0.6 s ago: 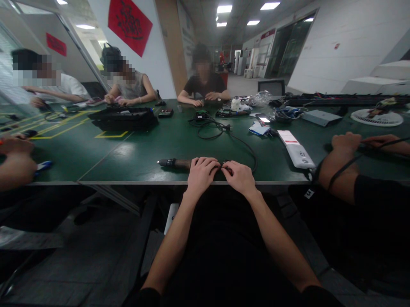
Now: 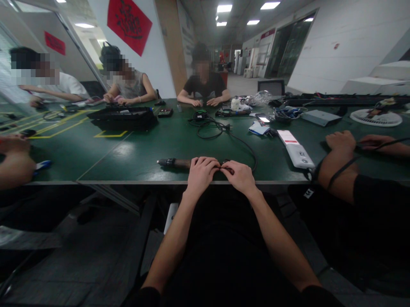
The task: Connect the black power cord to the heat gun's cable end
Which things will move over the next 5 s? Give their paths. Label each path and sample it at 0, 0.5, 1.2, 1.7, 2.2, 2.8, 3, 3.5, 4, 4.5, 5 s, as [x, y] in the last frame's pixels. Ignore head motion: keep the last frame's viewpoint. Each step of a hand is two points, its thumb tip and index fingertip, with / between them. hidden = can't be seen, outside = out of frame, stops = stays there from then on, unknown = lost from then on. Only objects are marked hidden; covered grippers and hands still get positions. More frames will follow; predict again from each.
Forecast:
black and brown heat gun: [186, 165] [174, 163] [121, 170] [123, 171] [145, 165] [185, 161] [184, 162] [183, 162] [185, 164] stops
black power cord: [236, 139] [234, 139] [219, 145] [220, 145] [225, 143] [235, 138] stops
left hand: [218, 168]/[221, 166] [204, 164]/[206, 164] [155, 159]/[156, 157] [165, 160]/[163, 160] [186, 160]/[185, 162] [220, 171]/[224, 166] [220, 170]/[222, 167] [212, 168]/[214, 163] [213, 168]/[216, 163] [215, 168]/[219, 163] [217, 168]/[219, 165]

